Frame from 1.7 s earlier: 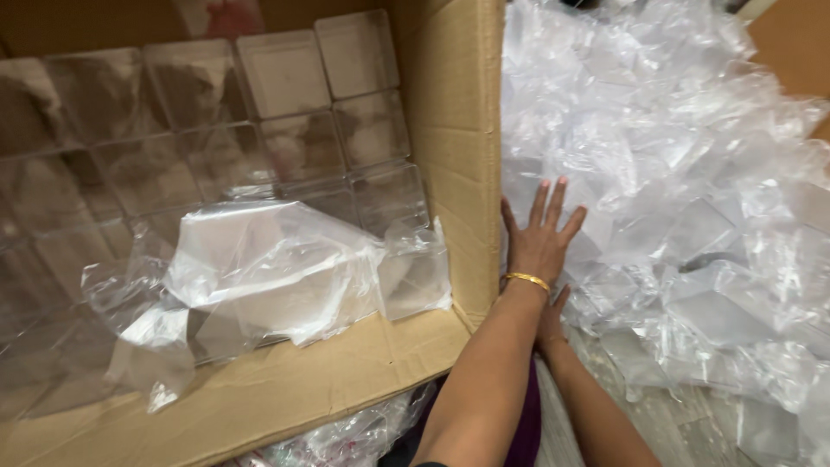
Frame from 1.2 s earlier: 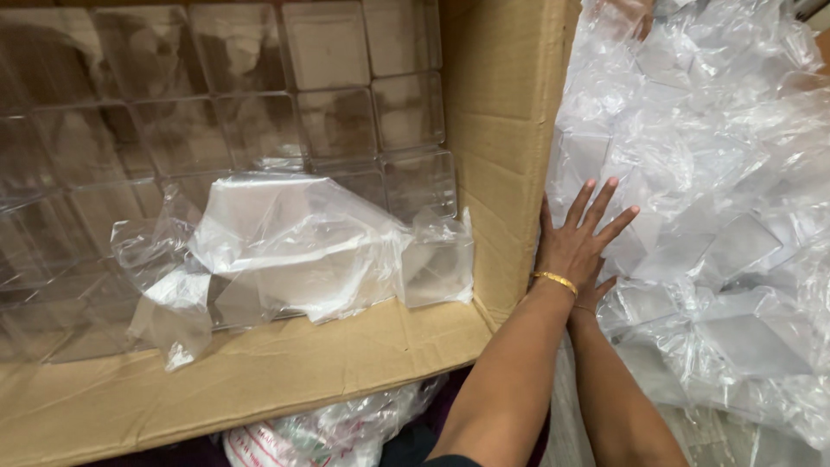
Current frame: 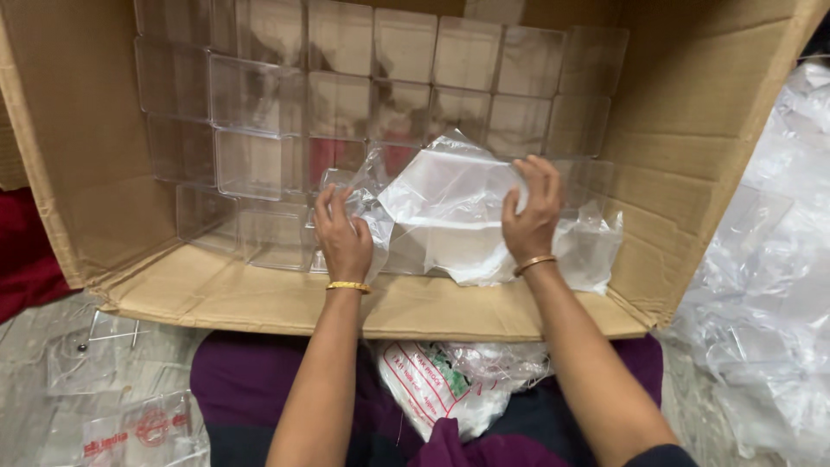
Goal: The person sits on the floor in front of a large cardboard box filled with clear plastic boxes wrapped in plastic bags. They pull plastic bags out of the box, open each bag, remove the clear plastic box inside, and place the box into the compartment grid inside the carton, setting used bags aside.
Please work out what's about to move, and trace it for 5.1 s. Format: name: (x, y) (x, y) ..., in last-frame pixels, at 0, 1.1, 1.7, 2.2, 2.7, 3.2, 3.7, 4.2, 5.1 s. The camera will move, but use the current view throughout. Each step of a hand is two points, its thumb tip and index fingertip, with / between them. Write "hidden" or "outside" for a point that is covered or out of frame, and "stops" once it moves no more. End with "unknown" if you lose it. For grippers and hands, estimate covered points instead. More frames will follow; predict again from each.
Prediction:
crumpled clear plastic bag: (363, 214) (366, 242) (416, 251) (426, 283) (427, 282) (406, 277) (354, 272) (367, 225) (459, 198)
left hand: (356, 220)/(348, 191) (343, 221)/(355, 199) (397, 230)/(425, 226) (395, 209)/(423, 219) (418, 233)/(424, 225) (359, 202)/(363, 211) (284, 204)/(291, 209) (318, 199)/(298, 188) (425, 236)/(431, 235)
right hand: (514, 194)/(518, 168) (508, 215)/(533, 184) (473, 223)/(467, 203) (453, 238)/(447, 247) (451, 240)/(447, 242) (463, 215)/(461, 235) (349, 224)/(343, 206) (413, 194)/(404, 201) (491, 164)/(493, 142)

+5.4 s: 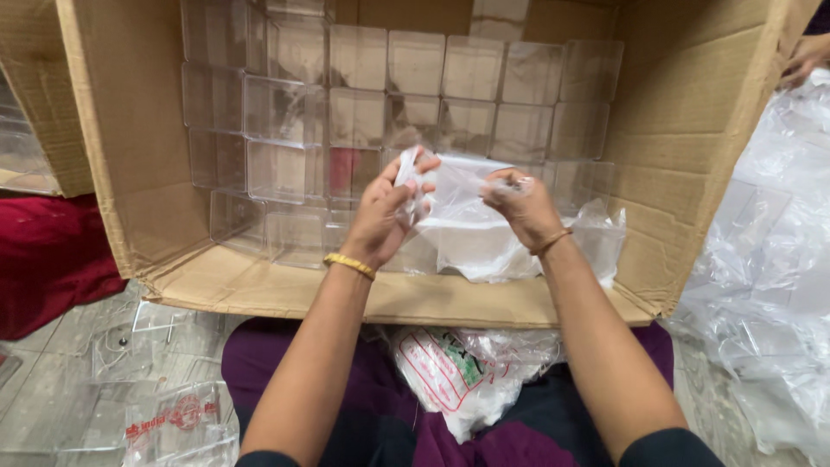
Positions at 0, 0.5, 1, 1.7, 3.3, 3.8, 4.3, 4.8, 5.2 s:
crumpled clear plastic bag: (447, 184) (450, 182) (439, 224) (454, 232) (447, 341) stops
stack of flat translucent plastic bags: (476, 227) (476, 227) (476, 227) (476, 227) (476, 227) (476, 227) (476, 227) (476, 227) (466, 205)
left hand: (415, 191)/(422, 162) (448, 215)/(452, 207) (429, 211)/(428, 216) (435, 223)/(441, 226) (687, 399)/(703, 261) (731, 393)/(750, 282) (543, 351)/(535, 293) (433, 342)/(444, 332) (386, 223)/(387, 218)
right hand: (488, 189)/(488, 180) (486, 194)/(484, 156) (448, 233)/(452, 207) (471, 232)/(466, 219) unknown

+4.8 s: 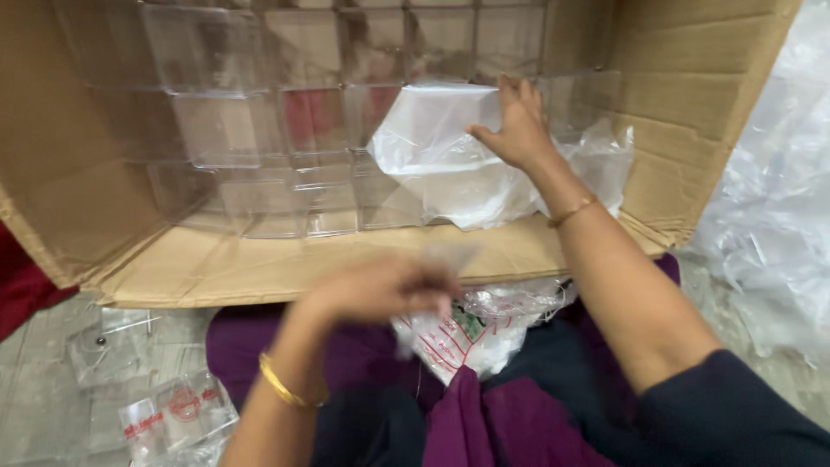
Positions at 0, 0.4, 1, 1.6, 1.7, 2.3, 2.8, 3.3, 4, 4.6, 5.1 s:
stack of flat translucent plastic bags: (456, 153) (447, 148) (457, 180) (457, 148) (450, 146) (444, 168) (444, 167) (438, 156) (435, 163) (431, 160) (422, 139)
left hand: (428, 300)/(439, 287) (360, 173)/(361, 167) (378, 185)/(375, 175) (397, 175)/(384, 158) (397, 176)/(393, 167) (413, 206)/(408, 187) (418, 212)/(411, 185) (423, 215)/(415, 184) (409, 215)/(406, 182) (409, 219)/(405, 175) (400, 208)/(397, 159)
right hand: (475, 126)/(501, 77) (472, 166)/(516, 107) (490, 171)/(505, 154) (479, 162)/(485, 151) (471, 163)/(470, 158) (472, 189)/(510, 139) (467, 138)/(469, 130) (437, 215)/(432, 193) (489, 87)/(479, 60) (441, 96)/(425, 64) (438, 76)/(441, 69)

